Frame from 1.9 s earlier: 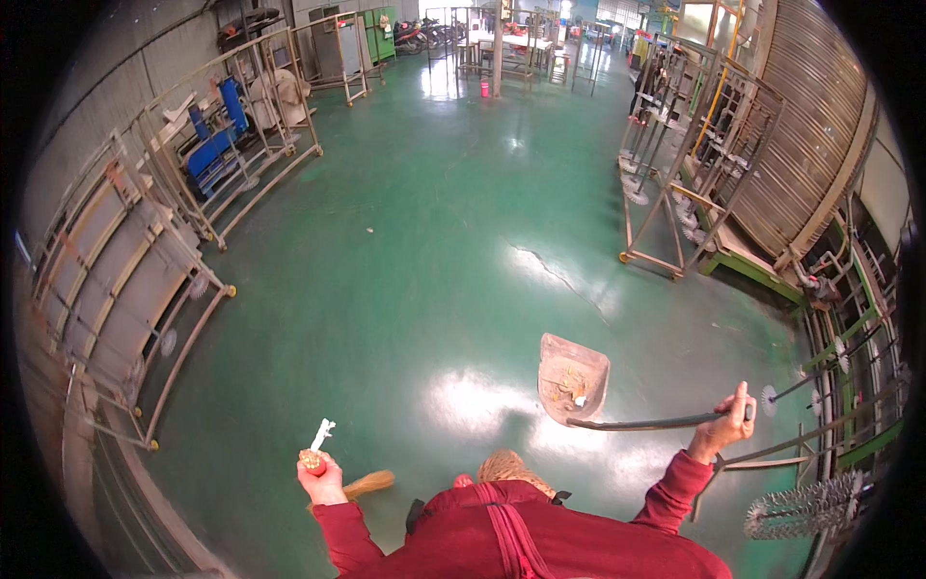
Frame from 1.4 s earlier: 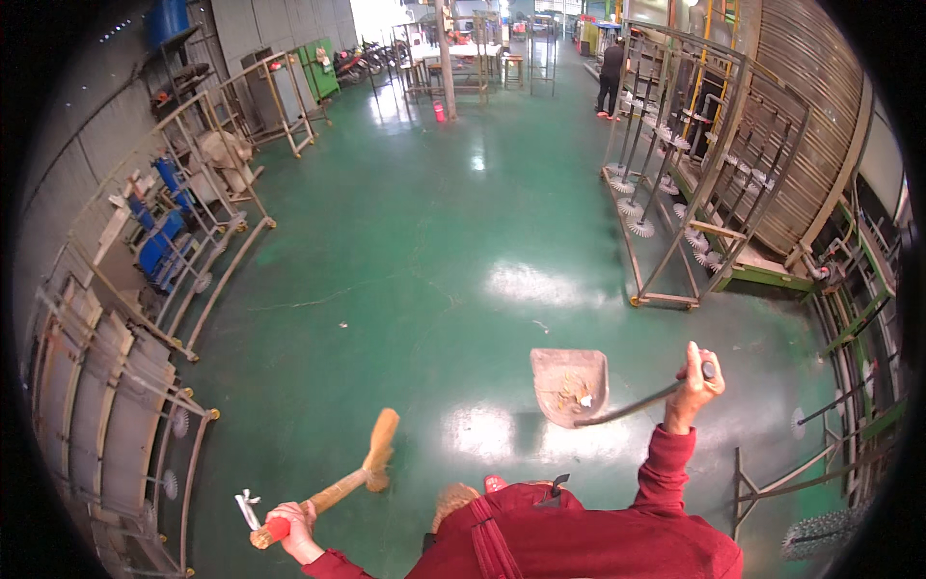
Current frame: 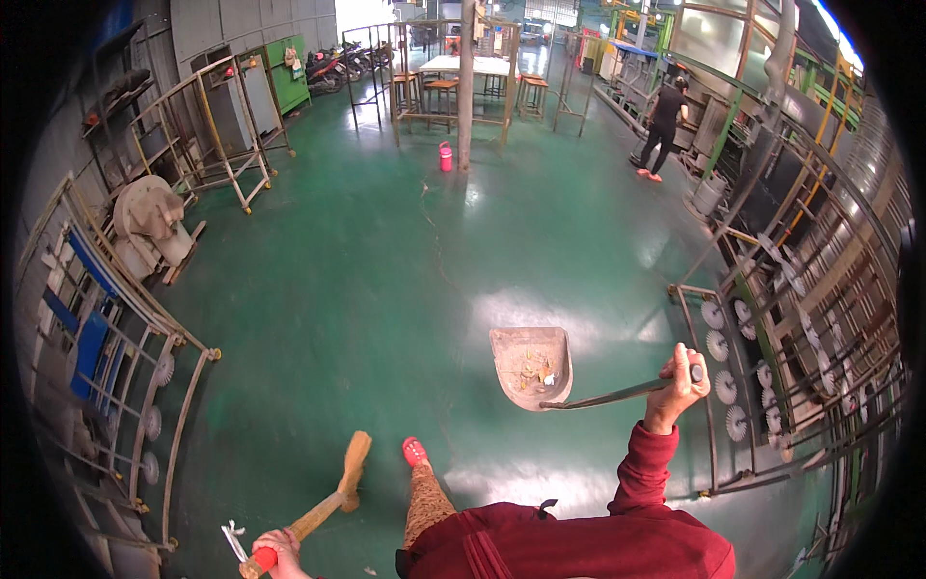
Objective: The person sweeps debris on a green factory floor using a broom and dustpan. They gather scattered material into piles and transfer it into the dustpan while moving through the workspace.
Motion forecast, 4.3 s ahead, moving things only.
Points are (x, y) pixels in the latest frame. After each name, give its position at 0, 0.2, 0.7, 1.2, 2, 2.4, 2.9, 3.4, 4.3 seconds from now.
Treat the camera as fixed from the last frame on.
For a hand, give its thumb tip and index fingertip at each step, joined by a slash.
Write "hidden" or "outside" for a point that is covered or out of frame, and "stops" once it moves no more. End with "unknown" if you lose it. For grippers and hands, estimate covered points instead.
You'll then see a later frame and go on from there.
straw broom with red-orange grip: (321, 512) (277, 437) (243, 289) (253, 196) (276, 121) (287, 108) (289, 91) (293, 85) (300, 78)
long-handled gray dustpan: (532, 373) (457, 278) (373, 156) (327, 120) (318, 86) (316, 82) (315, 72) (311, 65) (319, 53)
left hand: (252, 544)/(273, 528) (219, 426)/(240, 418) (201, 275)/(218, 278) (229, 195)/(235, 196) (258, 120)/(264, 123) (275, 108)/(279, 107) (279, 90)/(283, 91) (285, 83)/(287, 84) (292, 77)/(295, 78)
right hand: (680, 347)/(678, 372) (609, 250)/(607, 274) (438, 125)/(438, 135) (375, 83)/(372, 89) (344, 66)/(343, 69) (343, 60)/(342, 63) (336, 56)/(335, 58) (329, 51)/(329, 53) (329, 47)/(329, 48)

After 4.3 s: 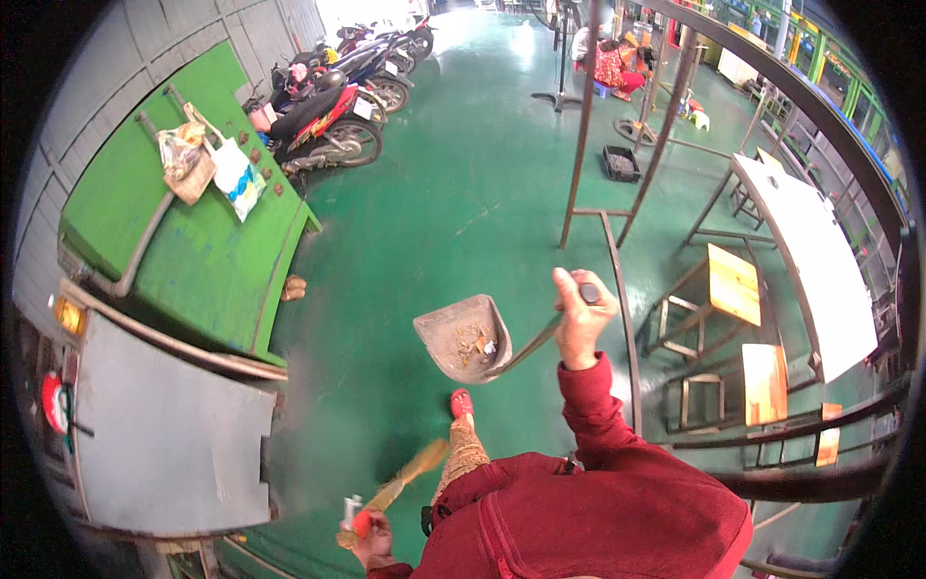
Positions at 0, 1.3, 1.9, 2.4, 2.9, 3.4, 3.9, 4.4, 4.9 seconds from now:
straw broom with red-orange grip: (388, 494) (412, 55) (442, 18) (448, 8) (447, 7) (451, 3) outside outside outside
long-handled gray dustpan: (469, 343) (493, 60) (497, 35) (491, 22) (491, 15) (490, 10) (493, 4) stops
left hand: (347, 512)/(360, 504) (409, 45)/(402, 43) (424, 5)/(417, 2) outside outside outside outside outside outside
right hand: (562, 271)/(571, 290) (549, 32)/(546, 38) (532, 16)/(530, 20) (523, 6)/(520, 9) (516, 1)/(515, 4) outside outside stops

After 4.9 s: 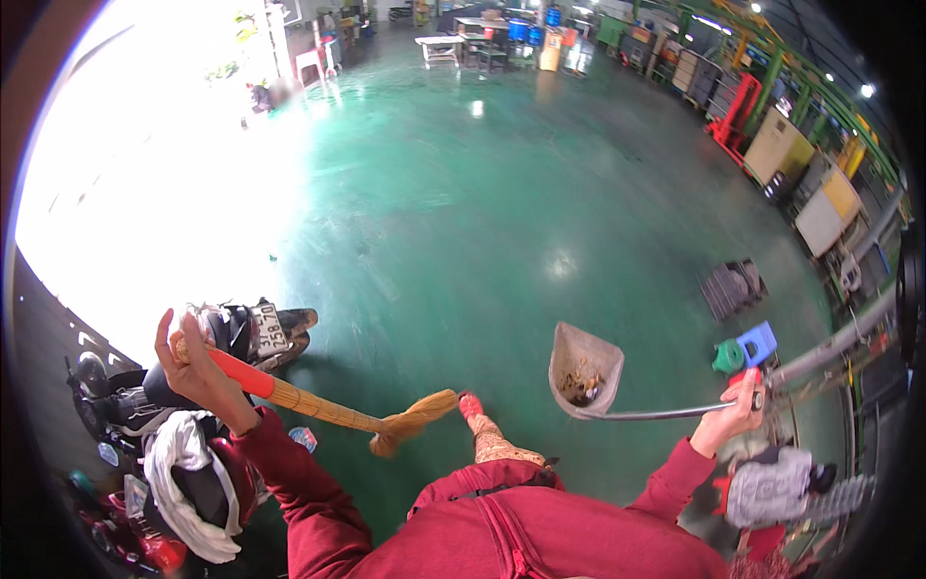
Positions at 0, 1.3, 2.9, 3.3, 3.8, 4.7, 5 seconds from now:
straw broom with red-orange grip: (318, 408) (225, 140) (141, 229) (124, 245) (110, 283) (56, 346) (55, 369)
long-handled gray dustpan: (584, 378) (321, 111) (164, 186) (135, 221) (119, 250) (107, 267) (99, 277)
left hand: (189, 319)/(172, 311) (171, 150)/(169, 150) (107, 199)/(106, 203) (92, 213)/(92, 216) (71, 239)/(70, 243) unknown
right hand: (757, 371)/(740, 399) (364, 64)/(363, 73) (170, 143)/(173, 145) (135, 176)/(139, 176) (111, 208)/(115, 205) (95, 239)/(96, 240) (84, 256)/(86, 257)

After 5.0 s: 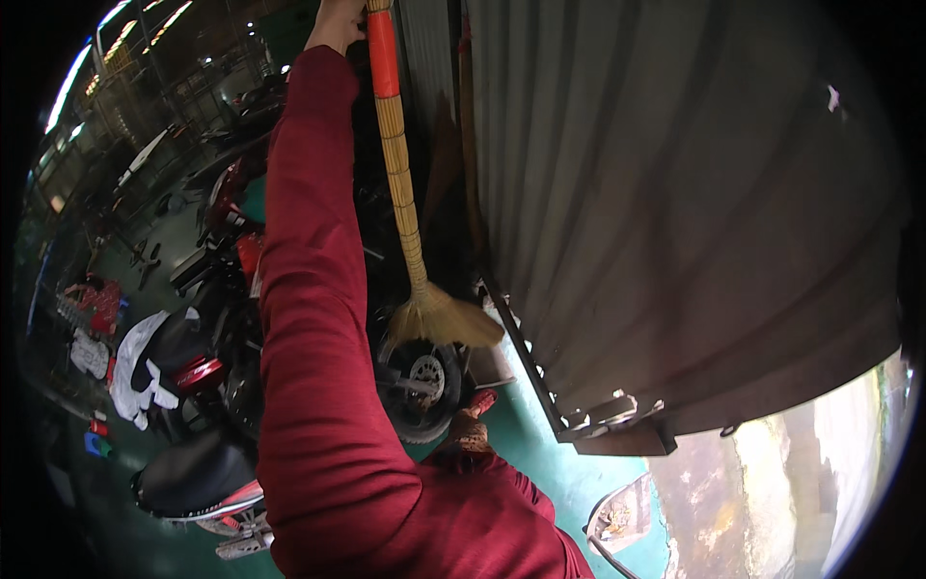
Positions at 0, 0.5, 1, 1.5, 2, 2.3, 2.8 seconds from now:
straw broom with red-orange grip: (401, 188) (415, 117) (436, 107) (473, 106) (518, 145) (522, 158) hidden
long-handled gray dustpan: (619, 520) (604, 433) (617, 460) (625, 481) (658, 506) (696, 536) (716, 563)
left hand: outside outside (441, 10)/(446, 10) (512, 31)/(507, 26) (589, 158)/(591, 152) (554, 231)/(549, 224) (432, 357)/(433, 357)
right hand: (750, 504)/(744, 503) (772, 377)/(769, 383) (791, 335)/(791, 348) outside unknown

